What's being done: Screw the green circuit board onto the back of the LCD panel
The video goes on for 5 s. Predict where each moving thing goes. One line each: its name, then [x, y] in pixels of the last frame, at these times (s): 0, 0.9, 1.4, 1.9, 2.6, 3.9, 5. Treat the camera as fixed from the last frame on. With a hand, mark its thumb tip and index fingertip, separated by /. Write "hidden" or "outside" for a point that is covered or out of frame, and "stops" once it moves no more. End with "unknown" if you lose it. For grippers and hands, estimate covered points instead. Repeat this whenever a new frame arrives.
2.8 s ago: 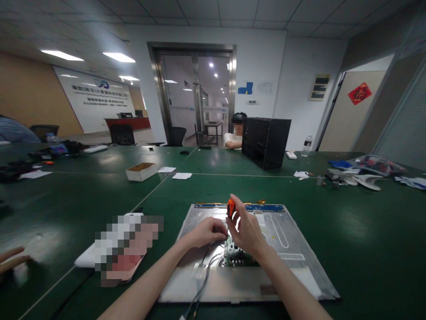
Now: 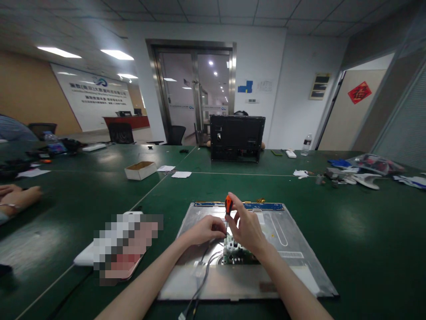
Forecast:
right hand: [229, 217]/[229, 194] [220, 205]/[230, 203] [229, 210]/[227, 205] [230, 213]/[226, 207] [227, 217]/[223, 208] [226, 214]/[224, 206] [230, 211]/[225, 206]

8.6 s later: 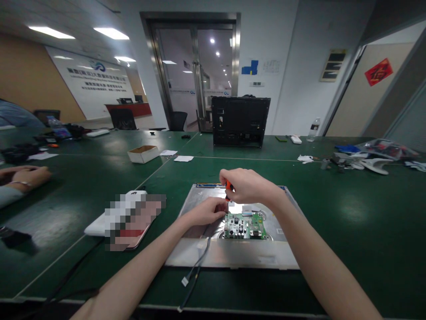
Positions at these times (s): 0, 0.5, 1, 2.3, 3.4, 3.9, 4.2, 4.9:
right hand: [231, 191]/[225, 187] [233, 193]/[228, 189] [226, 192]/[229, 187] [231, 192]/[227, 187] [224, 190]/[228, 184] [222, 188]/[230, 183] [231, 191]/[226, 187] [230, 189]/[226, 185]

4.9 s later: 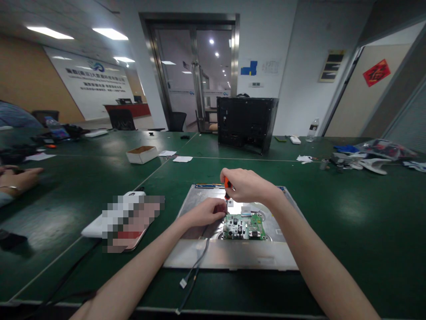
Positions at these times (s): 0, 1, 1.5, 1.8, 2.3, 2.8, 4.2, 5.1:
right hand: [229, 189]/[225, 186] [226, 190]/[224, 185] [220, 189]/[226, 184] [228, 187]/[223, 183] [226, 189]/[225, 182] [221, 190]/[225, 184] [229, 190]/[222, 186] [217, 180]/[229, 183]

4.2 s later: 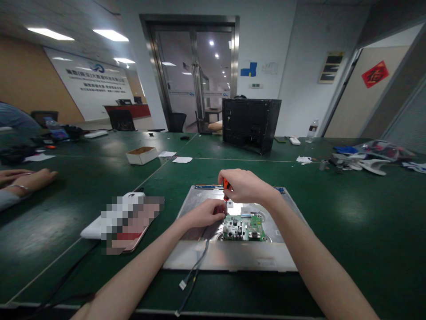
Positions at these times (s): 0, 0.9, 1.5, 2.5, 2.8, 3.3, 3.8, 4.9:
right hand: [228, 191]/[222, 187] [217, 181]/[228, 184] [221, 190]/[224, 184] [225, 187]/[224, 184] [218, 192]/[224, 186] [222, 191]/[222, 184] stops

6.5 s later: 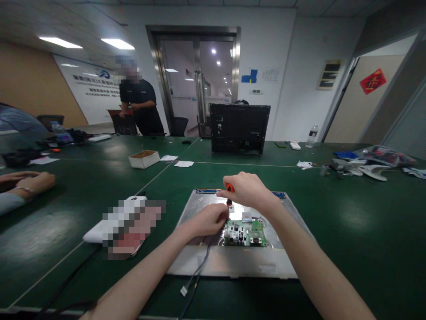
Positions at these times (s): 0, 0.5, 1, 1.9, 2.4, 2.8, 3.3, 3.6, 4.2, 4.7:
right hand: [217, 192]/[229, 190] [228, 194]/[227, 190] [229, 193]/[226, 189] [221, 195]/[227, 190] [221, 195]/[226, 190] [228, 194]/[225, 189] [228, 195]/[225, 188] [221, 192]/[228, 190] [226, 192]/[226, 187] [225, 191]/[226, 188]

